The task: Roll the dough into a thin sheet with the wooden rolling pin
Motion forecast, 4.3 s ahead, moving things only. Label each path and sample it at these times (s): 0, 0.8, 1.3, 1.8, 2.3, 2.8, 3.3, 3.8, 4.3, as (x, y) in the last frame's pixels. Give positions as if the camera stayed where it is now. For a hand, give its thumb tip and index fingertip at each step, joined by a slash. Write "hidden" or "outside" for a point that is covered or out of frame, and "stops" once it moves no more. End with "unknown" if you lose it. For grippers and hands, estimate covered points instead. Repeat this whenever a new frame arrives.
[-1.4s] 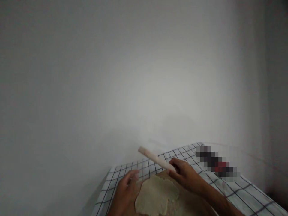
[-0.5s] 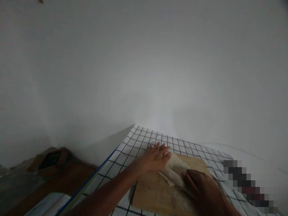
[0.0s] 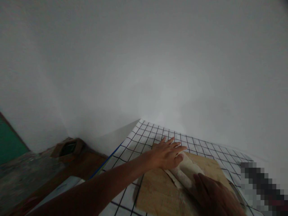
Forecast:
wooden rolling pin: (182, 177) (179, 184) (184, 180) (186, 179) (179, 187) (186, 178) (185, 179) (186, 179) (184, 167)
left hand: (184, 157)/(187, 148) (174, 167)/(182, 155) (181, 158)/(185, 147) (182, 154)/(185, 144) (173, 166)/(181, 156) (183, 156)/(185, 147) (178, 160)/(183, 148) (178, 162)/(182, 150) (178, 145)/(180, 139)
right hand: (196, 189)/(194, 188) (193, 206)/(185, 186) (202, 179)/(198, 177) (201, 174)/(196, 170) (189, 202)/(184, 176) (198, 171)/(195, 157) (200, 177)/(194, 164) (198, 173)/(193, 165) (195, 150)/(194, 151)

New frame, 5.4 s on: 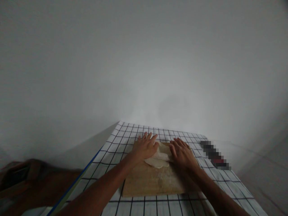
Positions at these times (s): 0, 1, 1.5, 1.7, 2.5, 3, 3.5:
wooden rolling pin: (163, 157) (163, 161) (161, 173) (161, 174) (162, 152) (160, 157) (158, 165)
left hand: (156, 144)/(157, 136) (155, 151)/(159, 139) (152, 174)/(157, 157) (152, 173)/(157, 156) (160, 135)/(159, 130) (157, 146)/(158, 137) (145, 141)/(149, 141)
right hand: (172, 146)/(170, 143) (173, 158)/(170, 148) (171, 180)/(167, 165) (172, 178)/(167, 165) (171, 142)/(168, 140) (170, 155)/(167, 150) (175, 172)/(172, 169)

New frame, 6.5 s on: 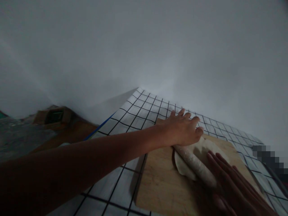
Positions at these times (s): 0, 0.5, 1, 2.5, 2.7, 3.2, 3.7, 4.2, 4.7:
wooden rolling pin: (194, 163) (190, 172) (193, 168) (200, 170) (201, 163) (203, 163) (200, 172) (202, 159) (202, 166)
left hand: (204, 130)/(200, 122) (199, 143)/(199, 128) (202, 138)/(201, 125) (200, 139)/(198, 123) (198, 133)/(195, 121) (198, 135)/(196, 123) (198, 140)/(201, 125) (194, 135)/(194, 122) (196, 137)/(197, 122)

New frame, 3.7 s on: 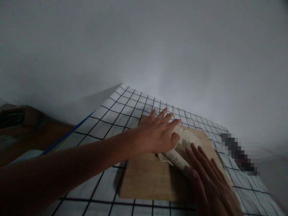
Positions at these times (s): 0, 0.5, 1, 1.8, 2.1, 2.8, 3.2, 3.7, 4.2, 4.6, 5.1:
wooden rolling pin: (178, 161) (181, 149) (180, 155) (182, 148) (181, 153) (180, 148) (178, 157) (179, 155) (180, 148) stops
left hand: (177, 134)/(181, 120) (174, 129)/(175, 117) (176, 131)/(178, 118) (173, 128)/(174, 116) (176, 132)/(177, 119) (173, 127)/(174, 117) (174, 132)/(178, 120) (174, 132)/(177, 120) stops
right hand: (193, 175)/(192, 148) (193, 140)/(188, 127) (197, 153)/(191, 136) (192, 137)/(186, 126) (197, 153)/(190, 137) (192, 139)/(186, 128) (193, 163)/(189, 142) (193, 149)/(188, 134) (193, 147)/(187, 133) (192, 144)/(187, 131) (191, 137)/(186, 127)

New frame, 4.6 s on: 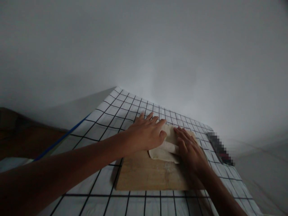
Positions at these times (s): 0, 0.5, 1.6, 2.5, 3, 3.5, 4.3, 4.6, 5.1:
wooden rolling pin: (170, 147) (171, 146) (164, 170) (209, 122) (214, 119) (207, 124) (184, 148) (185, 148) (183, 148)
sheet of dough: (169, 144) (169, 144) (169, 144) (169, 146) (177, 159) (183, 153) stops
left hand: (164, 132)/(167, 122) (164, 131)/(166, 122) (155, 158)/(164, 139) (165, 133)/(160, 129) (178, 144)/(169, 134) (169, 122)/(159, 117) (190, 127)/(185, 129) (189, 131)/(184, 131) (184, 133)/(185, 129)
right hand: (181, 143)/(177, 132) (180, 137)/(176, 128) (176, 179)/(173, 160) (216, 141)/(207, 136) (217, 136)/(207, 132) (214, 138)/(202, 138) (202, 158)/(197, 158) (206, 157)/(199, 160) (201, 156)/(193, 156)

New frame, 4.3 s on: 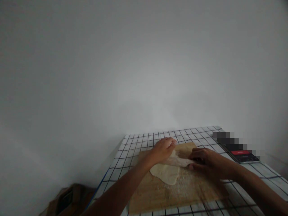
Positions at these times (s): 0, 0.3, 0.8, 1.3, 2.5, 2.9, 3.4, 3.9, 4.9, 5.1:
wooden rolling pin: (177, 161) (181, 161) (180, 162) (177, 163) (163, 157) (163, 161) (161, 167) (160, 168) (163, 154) (163, 156)
left hand: (175, 141)/(177, 143) (179, 143)/(180, 145) (178, 147)/(180, 143) (177, 149)/(179, 143) (153, 151)/(157, 145) (153, 153)/(158, 144) (151, 161)/(157, 150) (151, 164)/(155, 152) (156, 143)/(157, 140) (156, 145)/(156, 140)
right hand: (192, 165)/(192, 167) (195, 163)/(195, 168) (192, 163)/(189, 166) (193, 168)/(189, 166) (173, 149)/(171, 146) (173, 155)/(170, 147) (173, 162)/(170, 153) (173, 165)/(171, 154) unknown

